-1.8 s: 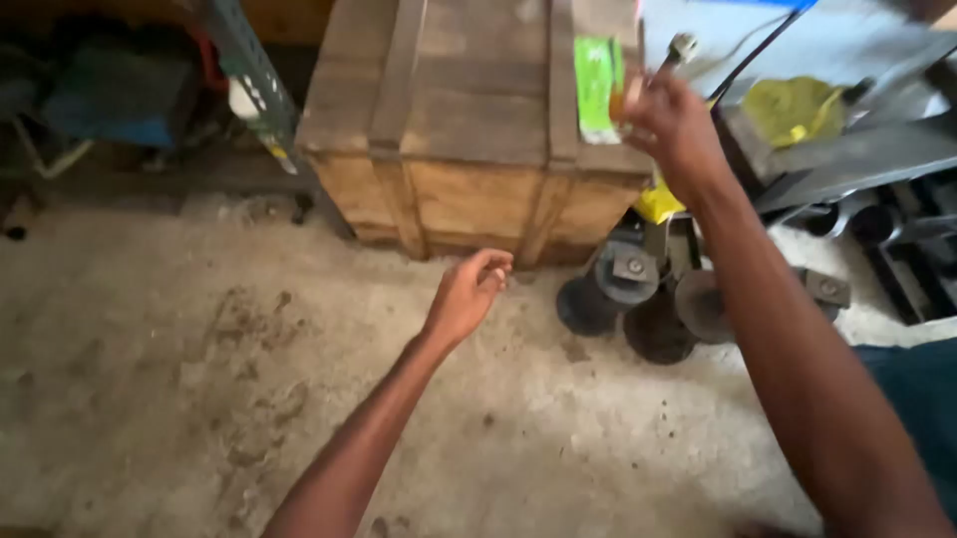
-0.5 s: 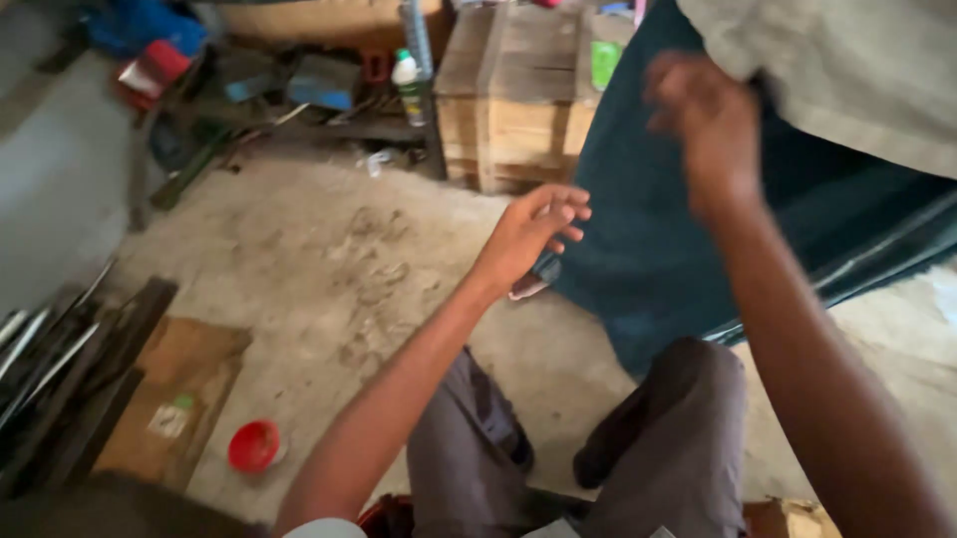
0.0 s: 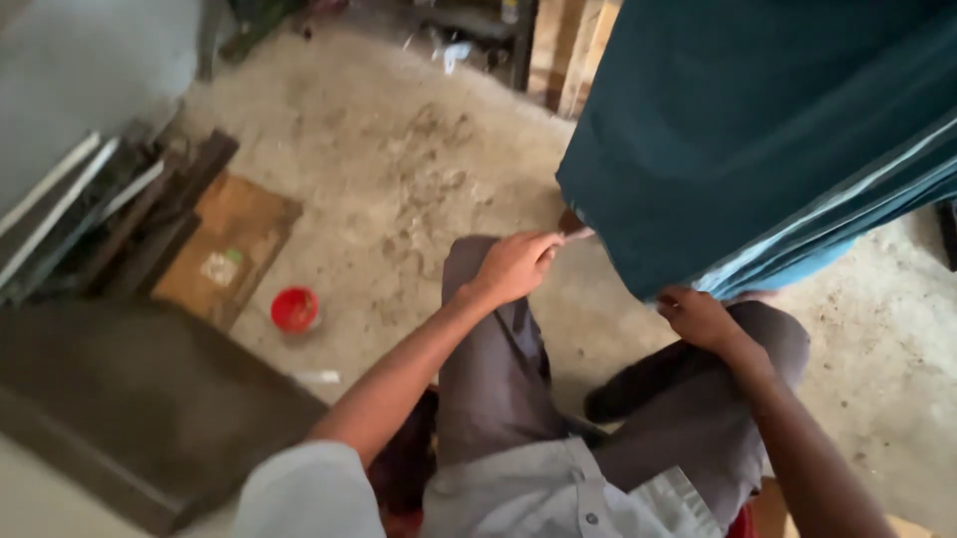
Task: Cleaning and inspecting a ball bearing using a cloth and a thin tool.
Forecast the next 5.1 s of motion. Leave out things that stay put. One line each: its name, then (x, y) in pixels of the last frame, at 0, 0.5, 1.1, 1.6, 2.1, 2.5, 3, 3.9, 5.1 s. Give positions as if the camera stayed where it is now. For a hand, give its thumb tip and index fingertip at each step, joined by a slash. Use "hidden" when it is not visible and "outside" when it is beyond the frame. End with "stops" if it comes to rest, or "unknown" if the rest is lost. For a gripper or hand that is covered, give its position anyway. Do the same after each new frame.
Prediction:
dark maroon cloth: hidden (423, 433) (437, 470) (427, 297) (564, 207) (584, 159) (678, 167) (674, 237) (721, 231)
left hand: (548, 254)/(555, 243) (460, 304)/(457, 296) (450, 430)/(447, 426) (437, 263)/(448, 263) (540, 212)/(552, 192) (542, 135)/(555, 148) (651, 187)/(663, 175) (646, 165)/(664, 186) (650, 210)/(660, 197)
right hand: (650, 308)/(649, 296) (700, 324)/(698, 313) (672, 310)/(666, 310) (462, 323)/(455, 302) (519, 229)/(523, 199) (555, 205)/(555, 170) (701, 147)/(695, 147) (704, 241)/(669, 207) (801, 183)/(750, 198)

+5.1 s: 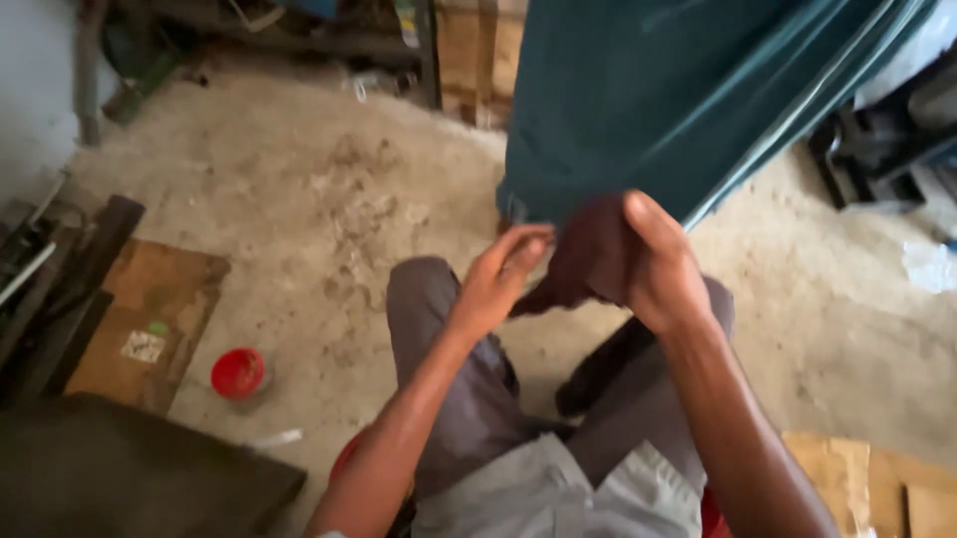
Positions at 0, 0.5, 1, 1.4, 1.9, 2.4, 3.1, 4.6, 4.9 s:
dark maroon cloth: (588, 257) (518, 236) (536, 208) (515, 214) (519, 212) (505, 175) (505, 124) (422, 116) (439, 102)
left hand: (539, 245)/(546, 231) (492, 200)/(532, 211) (539, 205)/(538, 183) (519, 218)/(534, 212) (528, 215)/(533, 200) (450, 145)/(506, 121) (472, 103)/(479, 116) (401, 99)/(424, 110) (416, 85)/(436, 96)
right hand: (641, 200)/(610, 219) (586, 249)/(538, 244) (585, 256)/(549, 236) (539, 291)/(531, 229) (535, 283)/(522, 230) (579, 145)/(563, 91) (547, 93)/(548, 91) (576, 93)/(570, 97) (518, 83)/(516, 84)

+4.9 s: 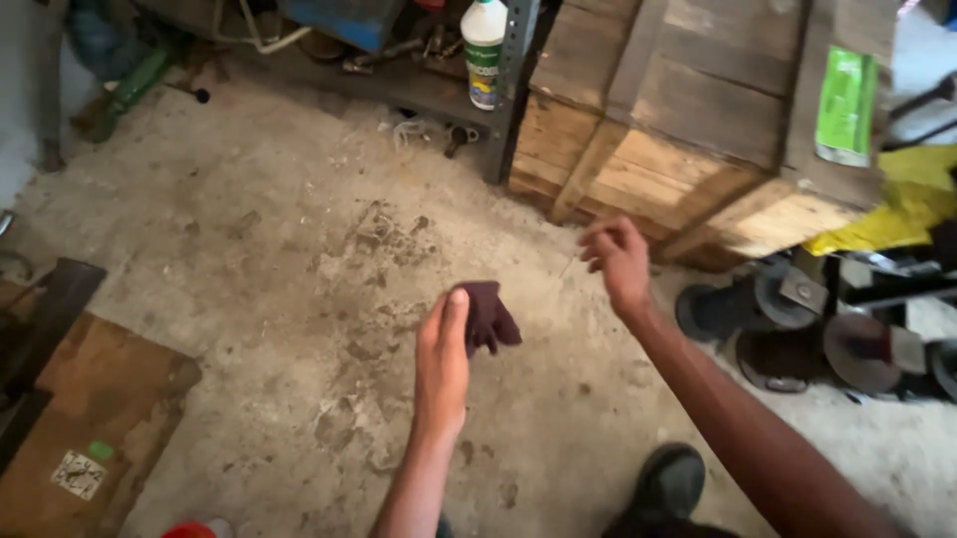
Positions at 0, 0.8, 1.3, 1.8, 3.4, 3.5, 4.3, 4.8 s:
dark maroon cloth: (487, 317) (535, 451) (494, 370) (488, 406) (336, 308) (334, 310) (375, 282) (591, 214)
thin wooden stick: (574, 257) (692, 305) (584, 351) (473, 398) (320, 301) (314, 295) (365, 273) (569, 211)
brass nozzle tool: hidden hidden hidden hidden hidden hidden (371, 205) (615, 150)
left hand: (456, 294)/(484, 293) (529, 398)/(520, 387) (495, 379)/(493, 375) (449, 361)/(465, 357) (312, 275)/(325, 286) (308, 276)/(322, 285) (357, 262)/(373, 254) (568, 207)/(596, 185)
right hand: (604, 233)/(600, 234) (764, 295)/(760, 297) (614, 351)/(599, 328) (521, 359)/(515, 358) (454, 49)/(452, 25) unknown

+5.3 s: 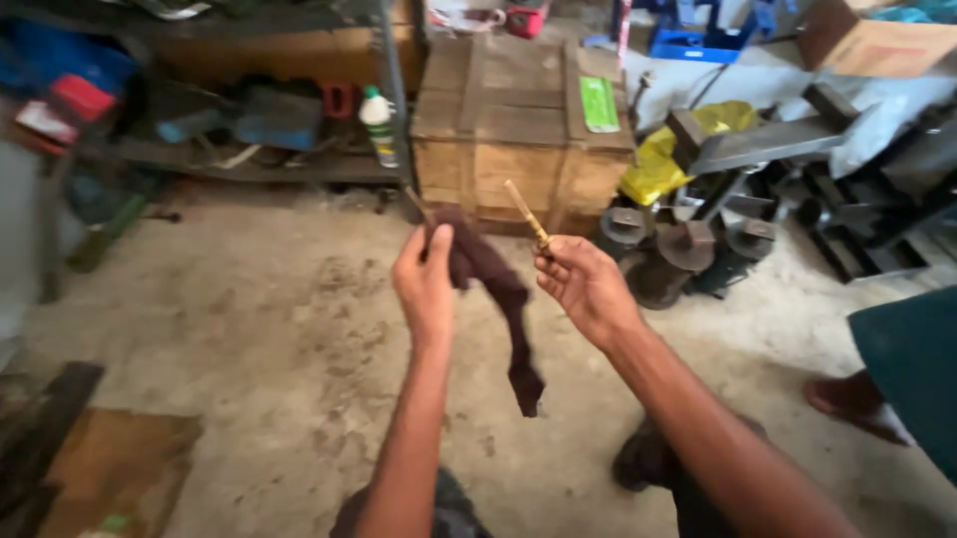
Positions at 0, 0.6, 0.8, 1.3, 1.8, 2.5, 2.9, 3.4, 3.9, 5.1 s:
dark maroon cloth: (493, 284) (533, 253) (545, 250) (535, 268) (546, 277) (538, 285) (554, 287) stops
thin wooden stick: (417, 206) (493, 236) (515, 245) (525, 234) (529, 255) (609, 264) (606, 267) (620, 264) (622, 269) (640, 241)
brass nozzle tool: (528, 217) (532, 253) (534, 255) (535, 264) (535, 265) (525, 275) (541, 270) stops
left hand: (451, 235)/(454, 242) (518, 256)/(527, 259) (529, 259)/(540, 252) (525, 264)/(542, 257) (524, 265)/(541, 258) (515, 265)/(525, 272) (531, 264)/(546, 269) stops
right hand: (557, 250)/(551, 247) (559, 273)/(549, 273) (556, 274)/(547, 279) (560, 274)/(557, 263) (573, 282)/(569, 270) (580, 264)/(587, 260) (578, 263)/(586, 260) (580, 261)/(589, 259) (582, 262)/(590, 258) (603, 248)/(609, 239)

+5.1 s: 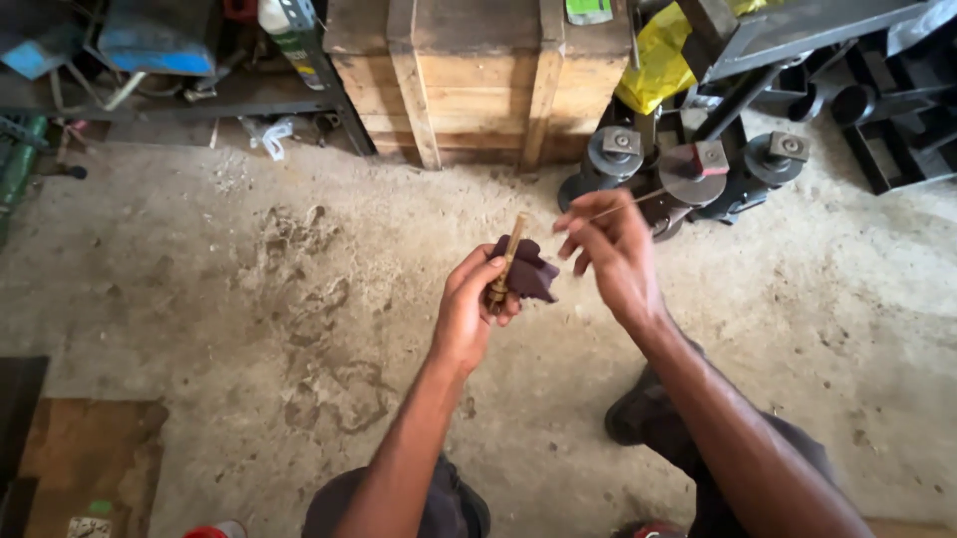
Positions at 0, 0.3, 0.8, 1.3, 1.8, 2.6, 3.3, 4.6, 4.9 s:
dark maroon cloth: (528, 271) (518, 282) (510, 284) (523, 260) (533, 285) (501, 318) (520, 314) (433, 391) (433, 391)
thin wooden stick: (621, 206) (575, 202) (548, 203) (559, 209) (550, 219) (518, 261) (513, 290) hidden hidden
brass nozzle tool: (508, 262) (496, 263) (492, 260) (480, 255) (490, 287) (494, 329) (496, 365) stops
left hand: (501, 260)/(518, 257) (483, 257)/(500, 262) (474, 256)/(497, 264) (467, 252)/(490, 244) (497, 298)/(497, 296) (499, 318)/(502, 307) (469, 359)/(473, 341) outside outside
right hand: (576, 222)/(582, 208) (547, 252)/(528, 237) (534, 252)/(524, 247) (544, 236)/(545, 242) (537, 271)/(543, 273) (520, 313)/(520, 310) (524, 340)/(524, 325) outside outside

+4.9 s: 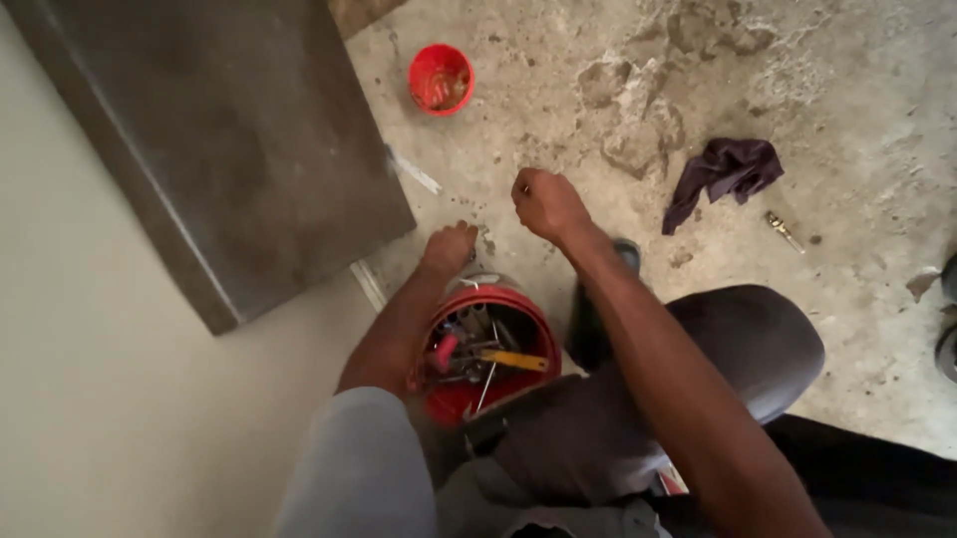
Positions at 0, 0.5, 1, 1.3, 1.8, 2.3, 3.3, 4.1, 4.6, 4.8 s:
dark maroon cloth: (727, 175) (727, 175) (727, 175) (727, 175) (727, 175) (727, 175) (727, 175) (727, 175) (727, 175) (782, 165)
small red grease cup: (440, 79) (440, 79) (440, 79) (440, 79) (440, 79) (440, 79) (459, 110) (867, 253) outside outside
steel ruler: (414, 170) (414, 170) (414, 170) (414, 170) (414, 162) (430, 159) (836, 35) outside outside outside
small ball bearing: (470, 254) (451, 215) (433, 178) hidden hidden hidden hidden hidden hidden hidden
left hand: (468, 249)/(472, 236) (478, 249)/(481, 242) (439, 183)/(436, 174) (416, 161)/(417, 175) (437, 192)/(425, 197) (431, 189)/(421, 192) (474, 134)/(475, 145) (746, 226)/(740, 217) (761, 261)/(763, 254) (756, 197)/(760, 187)
right hand: (520, 196)/(518, 198) (491, 182)/(491, 184) (493, 153)/(490, 159) (495, 149)/(489, 153) (502, 150)/(499, 148) (507, 151)/(501, 151) (811, 64)/(821, 91) outside outside outside

